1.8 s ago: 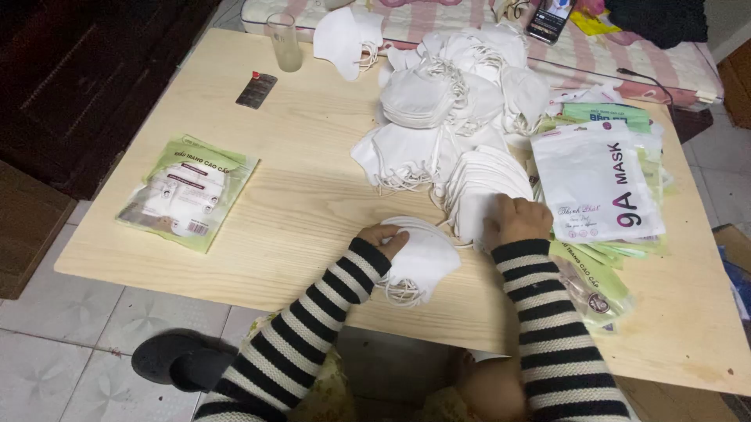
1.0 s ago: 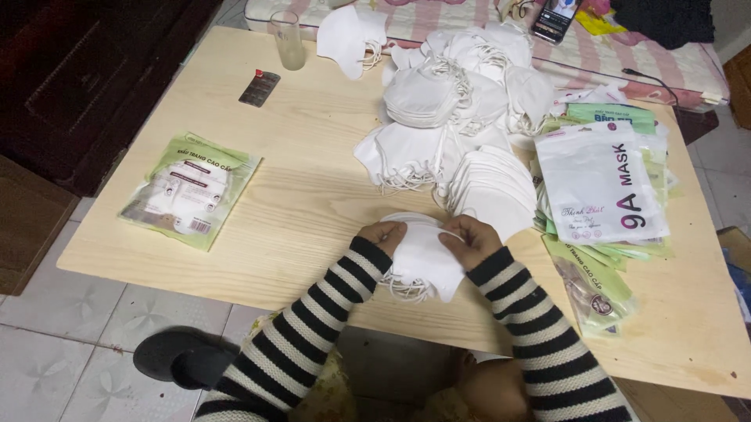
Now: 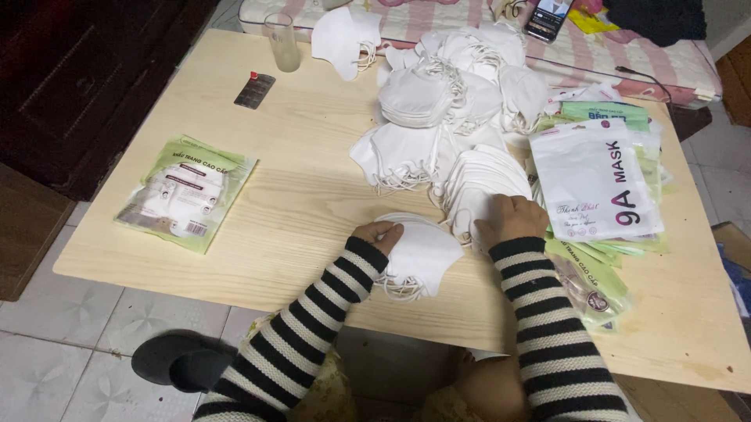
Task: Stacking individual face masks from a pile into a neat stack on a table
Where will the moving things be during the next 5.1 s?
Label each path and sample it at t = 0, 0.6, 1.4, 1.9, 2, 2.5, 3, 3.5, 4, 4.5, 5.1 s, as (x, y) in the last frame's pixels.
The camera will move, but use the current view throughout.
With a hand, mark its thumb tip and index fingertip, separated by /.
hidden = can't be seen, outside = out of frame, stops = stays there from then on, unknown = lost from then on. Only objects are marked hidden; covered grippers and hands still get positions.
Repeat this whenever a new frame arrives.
white face mask: (483, 213) (495, 203) (426, 259) (429, 254) (429, 254) hidden hidden hidden hidden hidden hidden
white face mask: hidden hidden (491, 209) (480, 210) (480, 210) (472, 219) (422, 257) (427, 252) hidden hidden hidden
white face mask: hidden hidden hidden hidden hidden hidden (494, 203) (487, 204) (483, 213) (431, 252) (430, 250)
white face mask: hidden hidden hidden hidden hidden hidden hidden hidden hidden (486, 200) (468, 219)
right hand: (484, 223)/(500, 201) (525, 193)/(534, 196) (434, 233)/(436, 232) (478, 222)/(500, 192) (479, 221)/(499, 195) (497, 202)/(501, 202) (430, 237)/(434, 230) (485, 223)/(513, 186) (503, 200)/(506, 199) (446, 230)/(448, 226) (475, 210)/(487, 210)

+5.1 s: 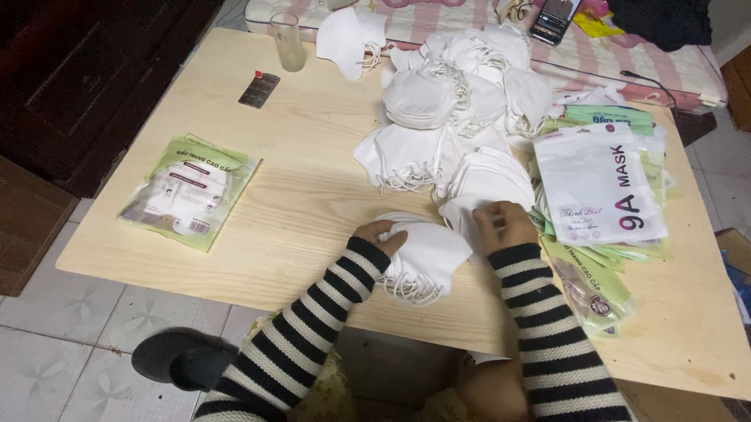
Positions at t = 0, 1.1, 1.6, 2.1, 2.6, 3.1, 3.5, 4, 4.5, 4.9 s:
white face mask: (469, 220) (449, 255) (427, 264) (433, 256) (430, 256) hidden hidden hidden hidden hidden
white face mask: hidden (490, 195) (490, 195) (490, 195) (484, 198) (482, 199) (424, 251) (430, 251) hidden hidden
left hand: (399, 234)/(395, 225) (403, 231)/(400, 225) (418, 232)/(412, 228) (404, 243)/(404, 229) (402, 241)/(411, 238) (402, 233)/(411, 230) (412, 228)/(404, 243) (410, 228)/(407, 229) (401, 230)/(398, 223) (404, 225)/(406, 214)
right hand: (477, 211)/(489, 212) (456, 226)/(459, 217) (425, 236)/(429, 229) (485, 220)/(517, 184) (489, 220)/(512, 187) (511, 200)/(519, 198) (440, 238)/(444, 231) (487, 211)/(517, 182) (495, 220)/(515, 195) (490, 220)/(514, 194)

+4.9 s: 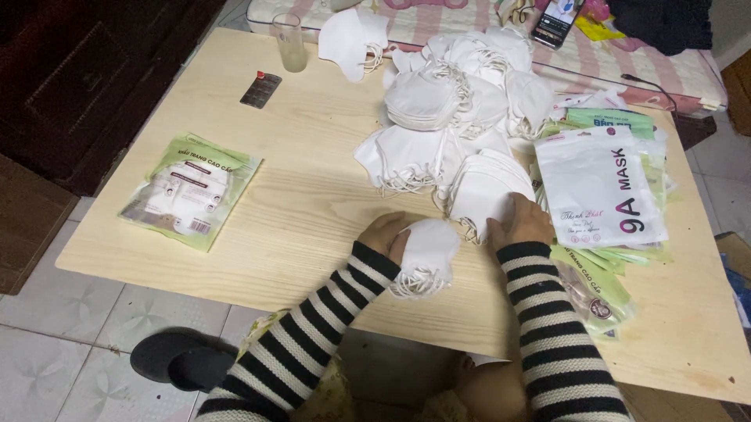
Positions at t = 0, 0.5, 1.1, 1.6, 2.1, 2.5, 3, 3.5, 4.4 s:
white face mask: (485, 199) (484, 200) (448, 237) (427, 248) (428, 249) hidden hidden hidden hidden
white face mask: hidden hidden (502, 191) (502, 191) (493, 193) (487, 198) (498, 204) (436, 247) (455, 232)
left hand: (406, 226)/(408, 215) (405, 222)/(408, 219) (399, 223)/(405, 230) (404, 226)/(410, 231) (401, 228)/(407, 230) (403, 225)/(408, 231) (403, 228)/(406, 234) (402, 221)/(405, 225) (402, 222)/(406, 228)
right hand: (491, 222)/(515, 196) (492, 222)/(516, 198) (472, 224)/(474, 218) (443, 239)/(445, 236) (487, 218)/(518, 182) (499, 208)/(507, 198) (517, 201)/(531, 190) (462, 232)/(466, 222) (484, 212)/(486, 208)

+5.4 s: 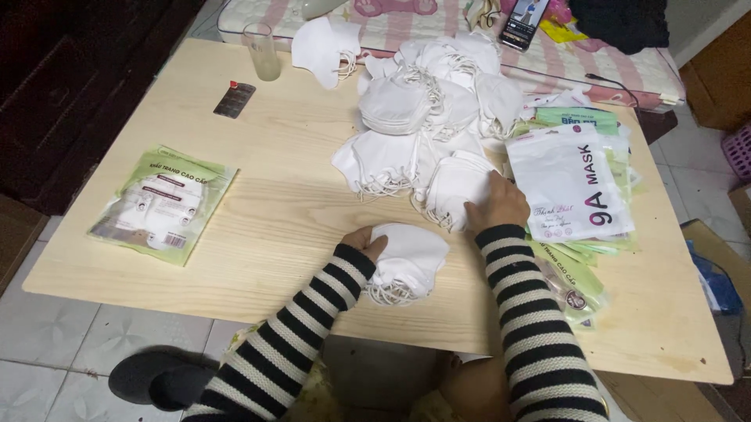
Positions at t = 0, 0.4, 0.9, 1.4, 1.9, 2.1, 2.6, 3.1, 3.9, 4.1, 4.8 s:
stack of white face masks: (406, 260) (403, 260) (401, 261) (405, 256) (410, 255) (412, 255) (404, 249) (405, 253) (391, 247) (404, 252) (400, 261)
white face mask: (460, 189) (462, 194) (415, 246) (413, 247) hidden hidden hidden hidden hidden hidden hidden
white face mask: hidden hidden (464, 185) (464, 185) (460, 188) (458, 188) (469, 199) (414, 238) (435, 227) (420, 236) (361, 206)
left hand: (388, 233)/(388, 234) (383, 240)/(393, 227) (377, 214)/(381, 231) (384, 235)/(387, 232) (384, 233)/(383, 221) (382, 228)/(372, 205) (372, 221)/(379, 215) (370, 224)/(378, 222) (365, 218)/(373, 218) (370, 219)/(379, 217) (335, 200)/(339, 196)
right hand: (470, 205)/(494, 172) (487, 188)/(486, 188) (438, 228)/(437, 222) (465, 207)/(489, 175) (466, 207)/(489, 174) (470, 205)/(486, 179) (502, 191)/(510, 183) (442, 219)/(444, 208) (478, 202)/(471, 192) (454, 207)/(448, 201) (403, 250)/(419, 220)

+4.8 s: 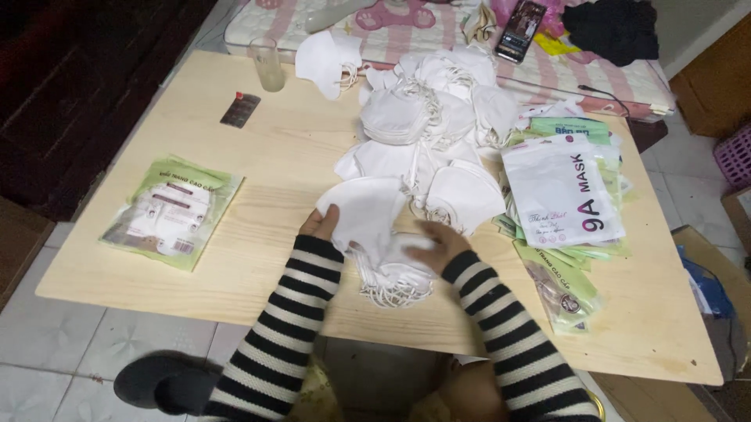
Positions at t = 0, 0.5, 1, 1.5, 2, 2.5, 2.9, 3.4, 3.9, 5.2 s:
stack of white face masks: (399, 270) (413, 271) (463, 198) (464, 185) stops
white face mask: (361, 213) (372, 227) (378, 238) (389, 239) (376, 240) hidden hidden hidden hidden hidden
white face mask: hidden hidden hidden (458, 211) (401, 251) (392, 249) (392, 249) (381, 245) (369, 234) hidden
white face mask: hidden hidden hidden hidden hidden (442, 225) (445, 226) (447, 218) (407, 241) hidden
left hand: (336, 207)/(339, 203) (343, 218)/(347, 217) (346, 221)/(351, 216) (363, 219)/(368, 215) (357, 220)/(368, 216) (369, 230)/(375, 228) (369, 229)/(375, 229) (356, 225)/(364, 223) (351, 221)/(361, 216) (295, 199)/(298, 194)
right hand: (402, 256)/(419, 227) (412, 269)/(421, 240) (466, 220)/(492, 189) (466, 213)/(477, 203) (409, 234)/(416, 222) (435, 215)/(443, 206) (458, 222)/(476, 200) (467, 205)/(479, 200) (420, 224)/(427, 217) (369, 269)/(379, 239)

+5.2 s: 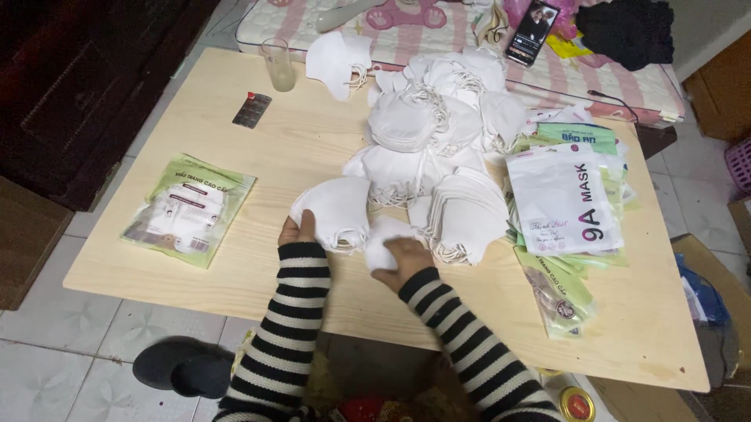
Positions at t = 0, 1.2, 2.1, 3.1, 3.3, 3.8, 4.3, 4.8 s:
small bunch of white face masks: (333, 211) (391, 239) (392, 243) (393, 255) (389, 253) (385, 258) (391, 263) (388, 265)
white face mask: hidden hidden (472, 219) (463, 222) (458, 223) (410, 257) (395, 258) (410, 248)
left hand: (308, 208)/(310, 202) (362, 223)/(365, 221) (365, 224)/(371, 221) (372, 245)/(387, 241) (372, 242)/(384, 235) (370, 228)/(379, 234) stops
right hand: (375, 272)/(386, 244) (434, 220)/(425, 217) (411, 235)/(416, 229) (468, 225)/(484, 211) (481, 215)/(484, 212) (427, 241)/(431, 226) (409, 237)/(412, 232) (440, 226)/(444, 221)

